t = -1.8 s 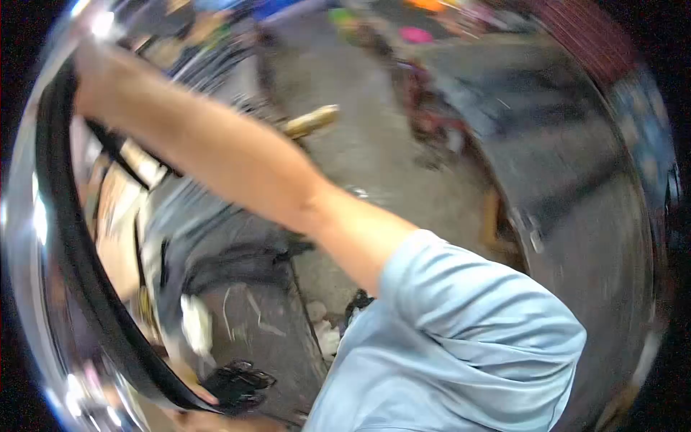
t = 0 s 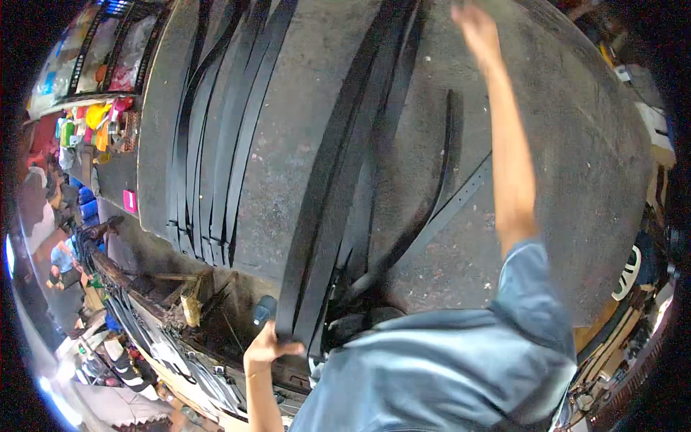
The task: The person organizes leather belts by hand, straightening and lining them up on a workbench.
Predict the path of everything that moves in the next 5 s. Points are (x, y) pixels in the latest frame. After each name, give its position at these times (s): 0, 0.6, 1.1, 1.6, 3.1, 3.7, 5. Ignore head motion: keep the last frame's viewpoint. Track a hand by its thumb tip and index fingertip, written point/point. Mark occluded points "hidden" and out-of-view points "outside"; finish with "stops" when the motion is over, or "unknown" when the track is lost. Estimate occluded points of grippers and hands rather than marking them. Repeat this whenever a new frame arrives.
large bundle of black belts: (345, 151) (333, 216) (327, 211) (345, 167) (362, 159) hidden (350, 98)
left hand: (306, 352)/(303, 327) (305, 337)/(303, 314) (283, 358)/(286, 333) (321, 334)/(325, 303) (303, 370)/(309, 345) unknown
right hand: (463, 11)/(471, 10) (442, 199)/(463, 194) (532, 50)/(527, 48) (424, 19)/(446, 12) outside unknown

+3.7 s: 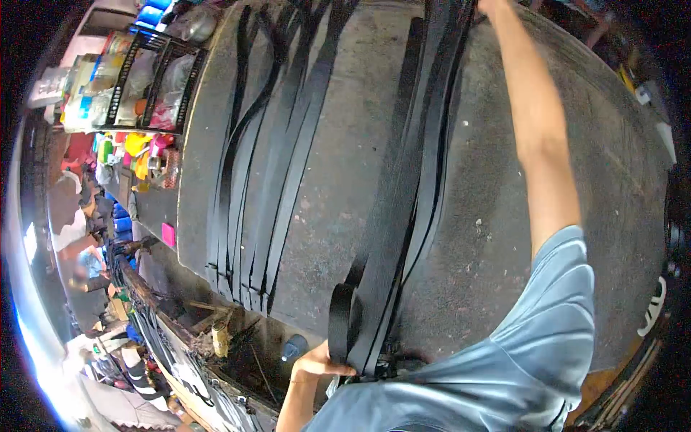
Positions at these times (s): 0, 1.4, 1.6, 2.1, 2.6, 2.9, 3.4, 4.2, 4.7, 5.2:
large bundle of black belts: hidden (395, 208) (397, 212) (414, 197) (405, 242) (404, 253) (409, 233) (396, 265) (390, 280) (388, 283)
black belt with silver buckle: hidden (359, 291) (350, 289) (335, 214) (418, 57) (491, 55) (604, 161) (595, 215) stops

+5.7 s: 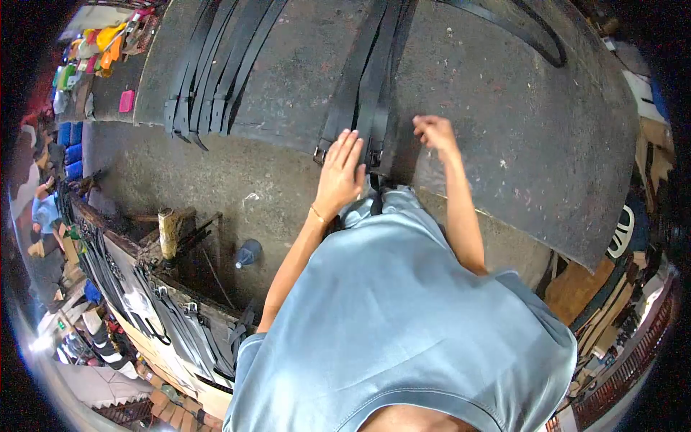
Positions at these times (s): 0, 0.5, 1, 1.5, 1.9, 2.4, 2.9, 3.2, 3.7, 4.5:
black belt with silver buckle: (555, 62) (555, 62) (555, 58) (539, 47) (503, 47) (506, 54) (506, 54) (506, 54) (496, 48) (447, 50)
left hand: (361, 165)/(359, 140) (381, 129)/(372, 107) (384, 96)/(379, 81) (363, 70)/(350, 62) (320, 85)/(310, 76) (309, 89)/(300, 78) (310, 89)/(300, 78) (311, 88)/(302, 79) (363, 96)/(352, 79) (339, 177)/(331, 156)
right hand: (414, 119)/(414, 124) (451, 9)/(448, 12) outside (427, 13)/(425, 10) (390, 47)/(389, 38) (419, 65)/(422, 50) (419, 65)/(425, 55) (423, 66)/(430, 62) (417, 78)/(423, 73) (442, 48)/(436, 46)

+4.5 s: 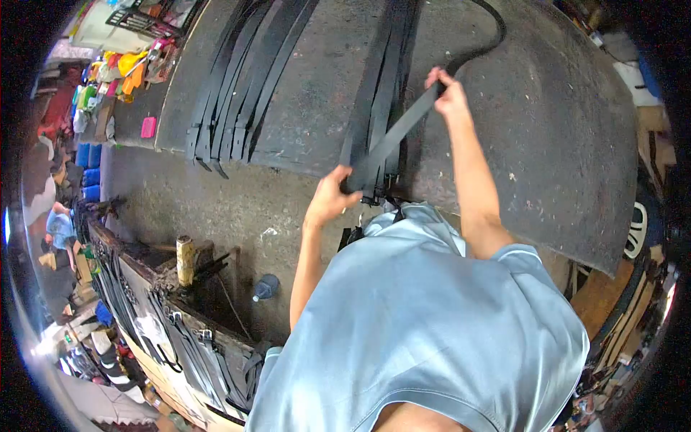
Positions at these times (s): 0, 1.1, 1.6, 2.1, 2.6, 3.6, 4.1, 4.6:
black belt with silver buckle: (448, 73) (378, 94) (382, 83) hidden hidden hidden hidden hidden
small bundle of black belts: hidden hidden hidden hidden (218, 388) (208, 378) (213, 383) (215, 387)
left hand: (357, 197)/(348, 177) (354, 162)/(337, 148) (350, 168)/(330, 150) (299, 234)/(290, 232) (249, 340)/(251, 340) (217, 349)/(219, 348) (221, 357)/(220, 352) (219, 358)/(220, 356)
right hand: (442, 69)/(436, 69) (415, 0)/outside (414, 100)/(417, 91) (310, 217)/(309, 216) (284, 294)/(285, 293) (203, 342)/(200, 341) (216, 348)/(215, 345) (209, 352)/(207, 347)

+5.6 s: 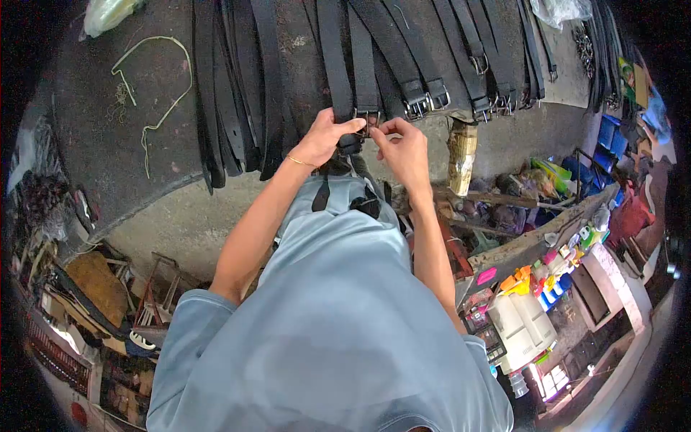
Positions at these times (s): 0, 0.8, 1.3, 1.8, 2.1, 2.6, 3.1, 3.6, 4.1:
small bundle of black belts: (345, 54) (352, 55) (357, 48) (371, 42) (383, 33) (363, 40) (393, 125) (331, 142) (348, 255)
left hand: (364, 122)/(367, 115) (357, 100)/(368, 108) (363, 104)/(375, 98) (388, 127)/(391, 123) (343, 109)/(371, 123) outside unknown
right hand: (378, 130)/(386, 132) (404, 103)/(426, 87) (411, 101)/(431, 86) (393, 91)/(386, 92) (387, 107)/(375, 100) (411, 192)/(396, 153) (409, 275)/(406, 260) (412, 336)/(407, 311) (350, 367)/(353, 351)

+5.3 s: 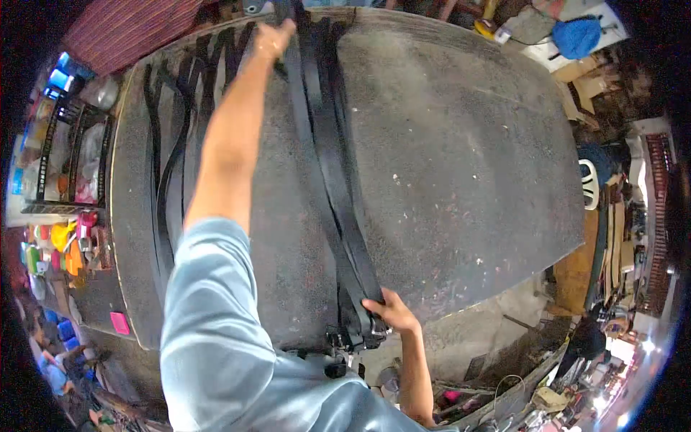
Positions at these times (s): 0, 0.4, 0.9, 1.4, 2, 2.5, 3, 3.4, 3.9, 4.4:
small bundle of black belts: (322, 162) (322, 193) (333, 248) (338, 259) (339, 282) (330, 317) (296, 332) (296, 332) hidden hidden
left hand: (295, 26)/(262, 27) (315, 258)/(305, 243) (339, 341)/(334, 331) (356, 325)/(347, 322) (358, 342)/(352, 337) (351, 393)/(345, 384) unknown
right hand: (368, 305)/(366, 297) (361, 293)/(373, 283) (376, 317)/(387, 309) (379, 322)/(380, 317) (371, 338)/(373, 329) (369, 342)/(370, 333) (317, 375)/(318, 367) (252, 431)/(247, 425) outside outside

